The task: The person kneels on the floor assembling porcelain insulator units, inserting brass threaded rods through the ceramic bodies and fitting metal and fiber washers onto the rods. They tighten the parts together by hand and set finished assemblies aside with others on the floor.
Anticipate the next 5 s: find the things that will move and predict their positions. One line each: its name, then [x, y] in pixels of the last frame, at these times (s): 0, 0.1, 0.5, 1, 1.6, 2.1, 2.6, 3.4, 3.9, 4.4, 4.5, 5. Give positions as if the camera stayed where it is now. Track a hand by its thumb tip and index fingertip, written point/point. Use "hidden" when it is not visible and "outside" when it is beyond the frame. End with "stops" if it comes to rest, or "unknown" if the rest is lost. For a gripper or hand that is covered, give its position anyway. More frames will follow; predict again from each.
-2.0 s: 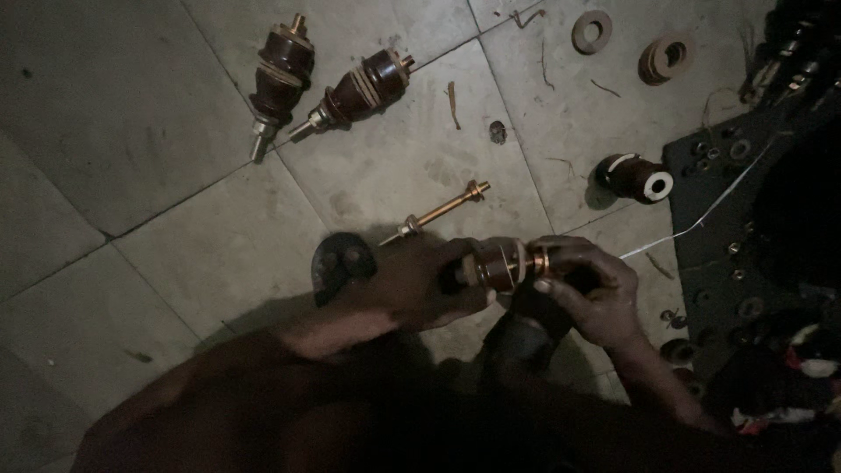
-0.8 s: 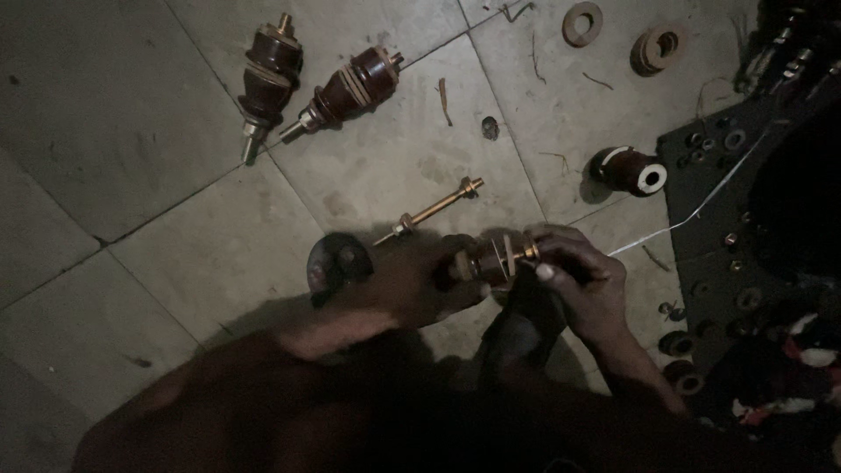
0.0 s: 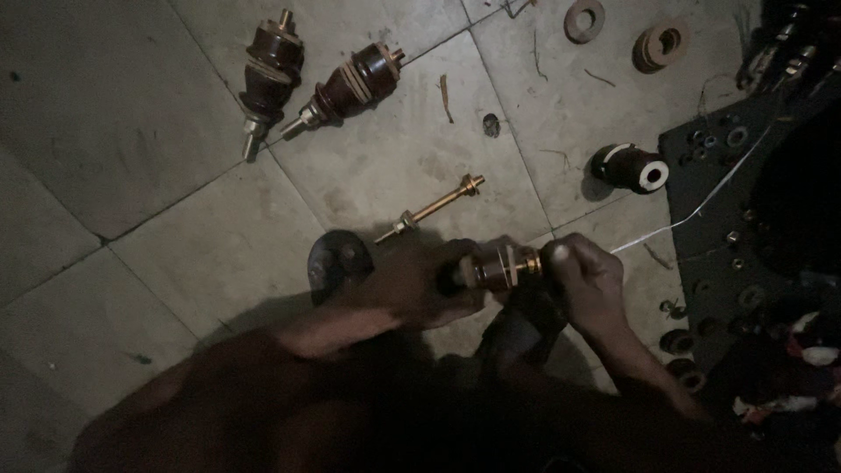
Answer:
assembled brown porcelain insulator: [489, 268] [486, 269] [485, 271] [487, 273] [482, 277] [473, 276] [472, 288] [467, 278] [403, 218] [329, 153] stops
brass threaded rod: [434, 208] [434, 208] [434, 208] [434, 208] [434, 208] [434, 208] [434, 208] [434, 208] [434, 208] [434, 208] [434, 208] [445, 237]
brass flanged nut: [470, 185] [470, 185] [470, 185] [470, 185] [470, 185] [470, 185] [470, 185] [470, 185] [470, 185] [470, 185] [470, 185] [489, 213]
left hand: [480, 299]/[483, 257] [478, 299]/[482, 260] [479, 299]/[481, 257] [480, 303]/[479, 263] [473, 309]/[476, 268] [470, 307]/[472, 258] [465, 310]/[468, 262] [459, 303]/[462, 258] [415, 239]/[417, 203] [383, 220]/[366, 172] [403, 240]/[398, 192] [421, 255]/[425, 254]
right hand: [549, 249]/[545, 257] [551, 267]/[548, 262] [551, 277]/[552, 247] [564, 261]/[555, 225] [538, 276]/[544, 222] [534, 259]/[517, 235] [499, 279]/[495, 242] [506, 278]/[510, 255] [527, 258]/[524, 222] [486, 297]/[496, 247] [487, 295]/[494, 244] [516, 251]/[506, 227]

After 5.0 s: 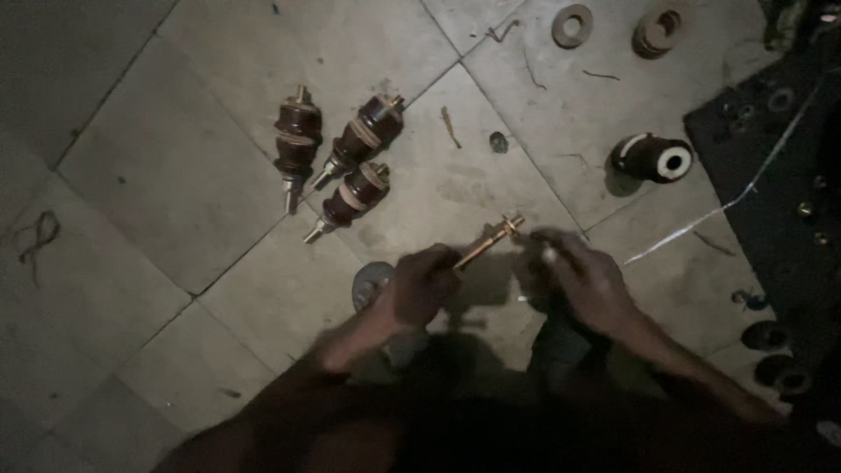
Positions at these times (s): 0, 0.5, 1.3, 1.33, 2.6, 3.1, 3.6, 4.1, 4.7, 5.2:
brass threaded rod: [470, 256] [491, 283] [490, 280] [491, 279] [489, 277] [486, 275] [466, 211] [483, 216] [478, 214] [470, 222]
brass flanged nut: [510, 226] [543, 268] [547, 264] [548, 263] [553, 259] [539, 265] stops
left hand: [454, 276]/[458, 274] [475, 303]/[470, 294] [476, 301]/[473, 291] [475, 301]/[473, 291] [472, 296]/[474, 289] [473, 296]/[468, 287] [451, 243]/[459, 236] [447, 232]/[469, 246] [442, 230]/[471, 242] [449, 246]/[465, 250]
right hand: [549, 258]/[536, 236] [559, 255]/[542, 230] [563, 259]/[556, 241] [564, 259]/[554, 242] [566, 256]/[552, 240] [565, 245]/[562, 220] [683, 67]/[701, 31] [609, 65]/[605, 37] [651, 13]/outside [645, 152]/[680, 97]

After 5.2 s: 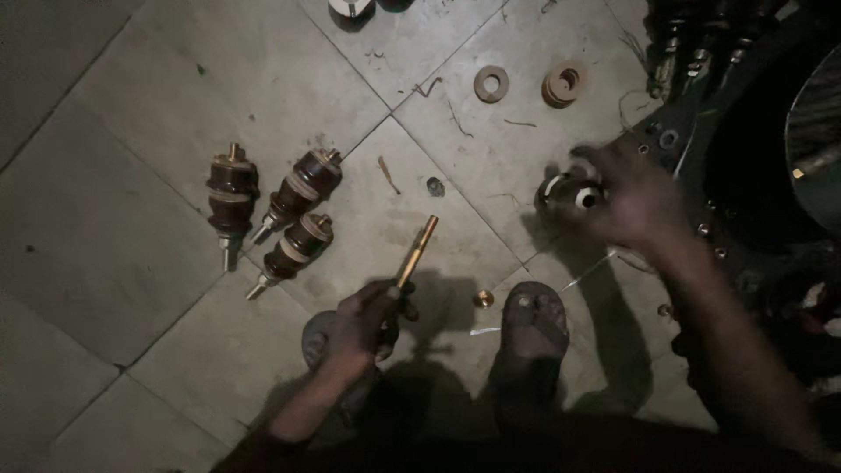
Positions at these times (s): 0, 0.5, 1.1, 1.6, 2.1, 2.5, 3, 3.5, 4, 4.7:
brass threaded rod: [407, 271] [453, 285] [447, 306] [435, 296] [420, 305] [400, 287] [419, 301] [418, 311] [437, 322] [439, 325]
brown porcelain body with white end: [580, 196] [603, 233] [483, 265] [431, 305] [416, 313] [388, 314] [416, 308] [416, 316] [436, 318] [424, 336]
dark rubber washer: hidden [566, 191] [566, 191] [571, 191] [588, 207] [737, 349] hidden hidden hidden hidden
tan fiber washer bunch: [565, 81] [565, 81] [565, 81] [565, 81] [565, 81] [565, 81] [565, 81] [563, 80] [486, 265] [446, 323]
left hand: [394, 290]/[411, 291] [429, 306]/[441, 306] [424, 305]/[428, 270] [414, 303]/[430, 321] [404, 310]/[423, 318] [388, 285]/[406, 294] [408, 307]/[420, 285] [407, 327]/[426, 304] [430, 329]/[449, 299] [429, 350]/[434, 287]
right hand: [562, 191]/[584, 144] [618, 216]/[585, 186] [470, 294]/[465, 251] [560, 219]/[577, 182] [571, 226]/[585, 207] [709, 336]/[769, 334] [537, 227]/[550, 176] [559, 102]/[559, 74] [497, 290]/[493, 242] [465, 350]/[458, 261]

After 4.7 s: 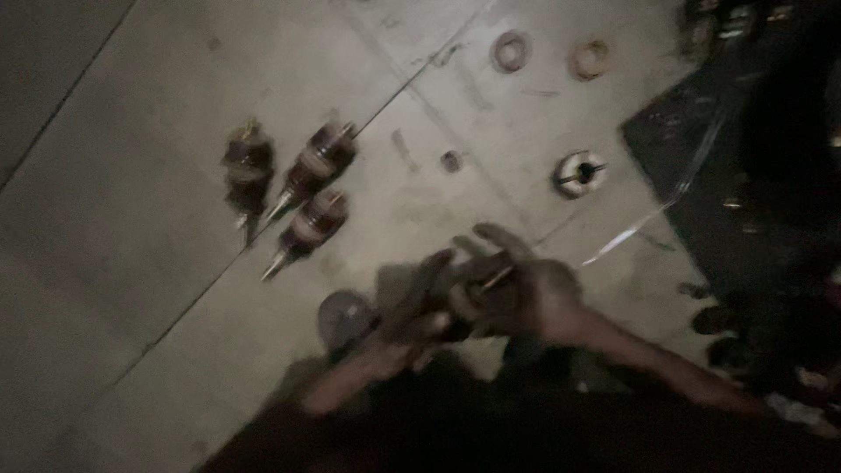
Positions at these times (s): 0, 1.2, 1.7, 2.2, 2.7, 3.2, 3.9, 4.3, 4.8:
brass threaded rod: [456, 305] hidden [414, 246] [425, 292] [445, 294] [437, 301] [416, 297] [426, 291] [423, 291]
brown porcelain body with white end: [440, 315] hidden hidden [417, 314] [438, 311] [430, 317] [413, 315] [423, 313] [419, 311]
slotted porcelain collar: [578, 173] [578, 173] [578, 173] [567, 174] [514, 202] [452, 269] [424, 271] [437, 267] [434, 267]
tan fiber washer bunch: [463, 302] hidden hidden hidden [452, 282] [438, 288] [418, 298] [430, 292] [429, 292]
tan fiber washer bunch: [590, 59] [746, 96] hidden hidden hidden hidden hidden hidden hidden
single tan fiber washer: [509, 51] [509, 51] [509, 51] [509, 51] [509, 51] [509, 51] [504, 206] [502, 278] [500, 281]
right hand: [482, 330]/[475, 240] [715, 117]/[734, 101] outside [556, 196]/[566, 136] [535, 206]/[521, 171] [454, 296]/[461, 260] unknown

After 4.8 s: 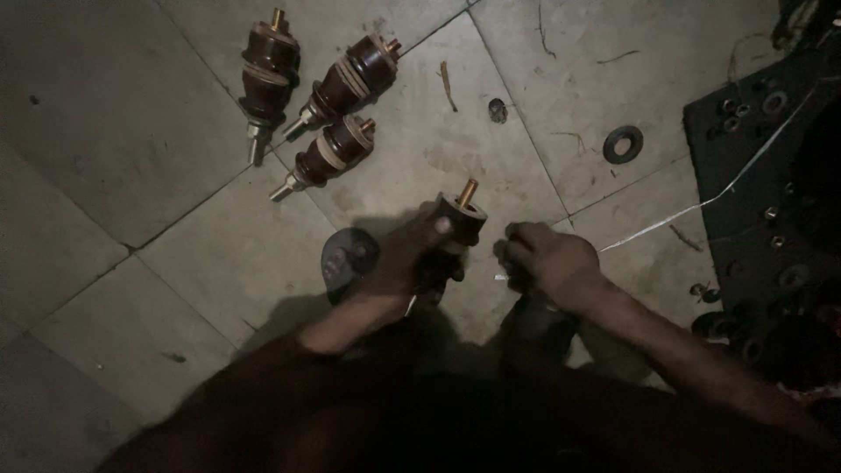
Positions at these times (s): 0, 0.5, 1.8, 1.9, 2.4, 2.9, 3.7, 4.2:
brass threaded rod: [442, 246] [446, 249] [458, 264] [457, 264] [460, 265] [460, 262] [465, 255] [467, 259]
brass flanged nut: [507, 252] [521, 240] [524, 221] [522, 221] [518, 228] [520, 233] [528, 237] [529, 244]
slotted porcelain collar: [457, 222] [463, 225] [483, 250] [481, 250] [482, 256] [481, 252] [488, 246] [486, 255]
tan fiber washer bunch: [448, 247] [454, 249] hidden hidden hidden [459, 256] stops
single tan fiber washer: [513, 250] [523, 236] [519, 223] [517, 222] [511, 231] [511, 238] [502, 243] [504, 252]
left hand: [443, 221]/[463, 231] [450, 219]/[469, 235] [482, 253]/[482, 257] [482, 253]/[484, 252] [483, 263]/[483, 266] [481, 269]/[477, 257] [487, 275]/[477, 252] [486, 284]/[476, 251]
right hand: [518, 274]/[506, 241] [515, 241]/[509, 216] [525, 244]/[526, 209] [527, 247]/[525, 214] [533, 241]/[528, 226] [531, 241]/[530, 226] [534, 251]/[537, 236] [532, 253]/[536, 238]

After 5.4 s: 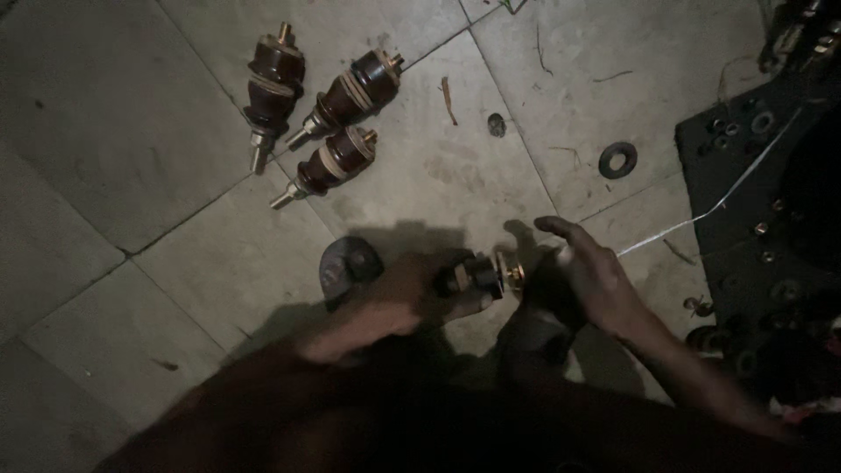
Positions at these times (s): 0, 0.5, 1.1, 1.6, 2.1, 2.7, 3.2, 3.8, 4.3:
brass threaded rod: [463, 277] [465, 280] [471, 293] [467, 283] [466, 285] [465, 284] [466, 296] [471, 292] [467, 256]
brass flanged nut: [516, 272] [516, 279] [519, 292] [517, 282] [514, 285] [512, 285] [513, 299] [516, 288] [511, 238]
brown porcelain body with white end: [445, 281] [446, 284] [452, 293] [450, 286] [449, 287] [448, 286] [449, 297] [456, 293] [451, 264]
slotted porcelain collar: [484, 275] [486, 278] [492, 294] [489, 282] [488, 286] [487, 285] [488, 298] [495, 294] [491, 246]
tan fiber washer bunch: [463, 277] [463, 280] [471, 293] [467, 283] [466, 285] [465, 284] [466, 295] [471, 290] [466, 256]
single tan fiber washer: [502, 272] [501, 278] [507, 294] [505, 283] [504, 288] [503, 287] [505, 300] [508, 292] [505, 240]
left hand: [483, 303]/[475, 263] [483, 310]/[476, 265] [489, 322]/[484, 277] [486, 311]/[474, 271] [484, 312]/[476, 271] [483, 318]/[476, 283] [482, 320]/[477, 288] [486, 319]/[475, 277] [489, 278]/[482, 243]
right hand: [544, 269]/[543, 220] [535, 272]/[537, 225] [533, 283]/[534, 228] [542, 284]/[544, 238] [547, 268]/[538, 233] [528, 289]/[528, 241] [531, 298]/[529, 242] [537, 314]/[533, 250] [529, 280]/[526, 226]

